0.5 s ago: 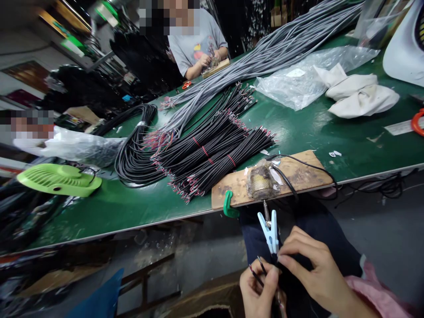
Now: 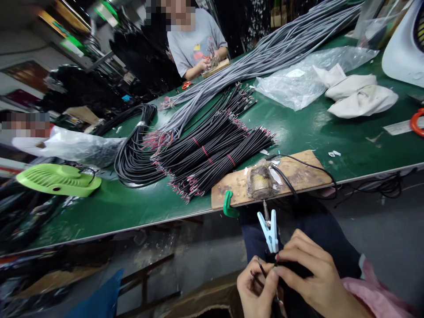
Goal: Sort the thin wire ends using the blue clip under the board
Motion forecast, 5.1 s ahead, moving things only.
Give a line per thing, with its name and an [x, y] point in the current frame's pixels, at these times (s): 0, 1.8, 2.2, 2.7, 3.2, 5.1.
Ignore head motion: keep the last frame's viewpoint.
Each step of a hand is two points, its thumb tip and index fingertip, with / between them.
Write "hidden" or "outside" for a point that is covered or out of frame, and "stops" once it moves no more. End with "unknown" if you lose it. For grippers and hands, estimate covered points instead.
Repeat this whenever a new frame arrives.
left hand: [275, 268]/[275, 276] [279, 272]/[276, 277] [271, 269]/[268, 283] stops
right hand: [277, 265]/[279, 267] [272, 249]/[273, 254] [270, 253]/[274, 266] [278, 253]/[280, 265] [277, 257]/[273, 258] [282, 213]/[270, 225]

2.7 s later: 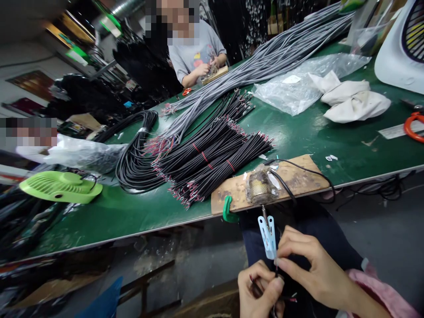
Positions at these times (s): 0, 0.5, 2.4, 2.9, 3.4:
right hand: [277, 259]/[280, 272] [276, 263]/[273, 264] [280, 218]/[270, 230] [269, 269]/[273, 275] [276, 276]/[278, 275]

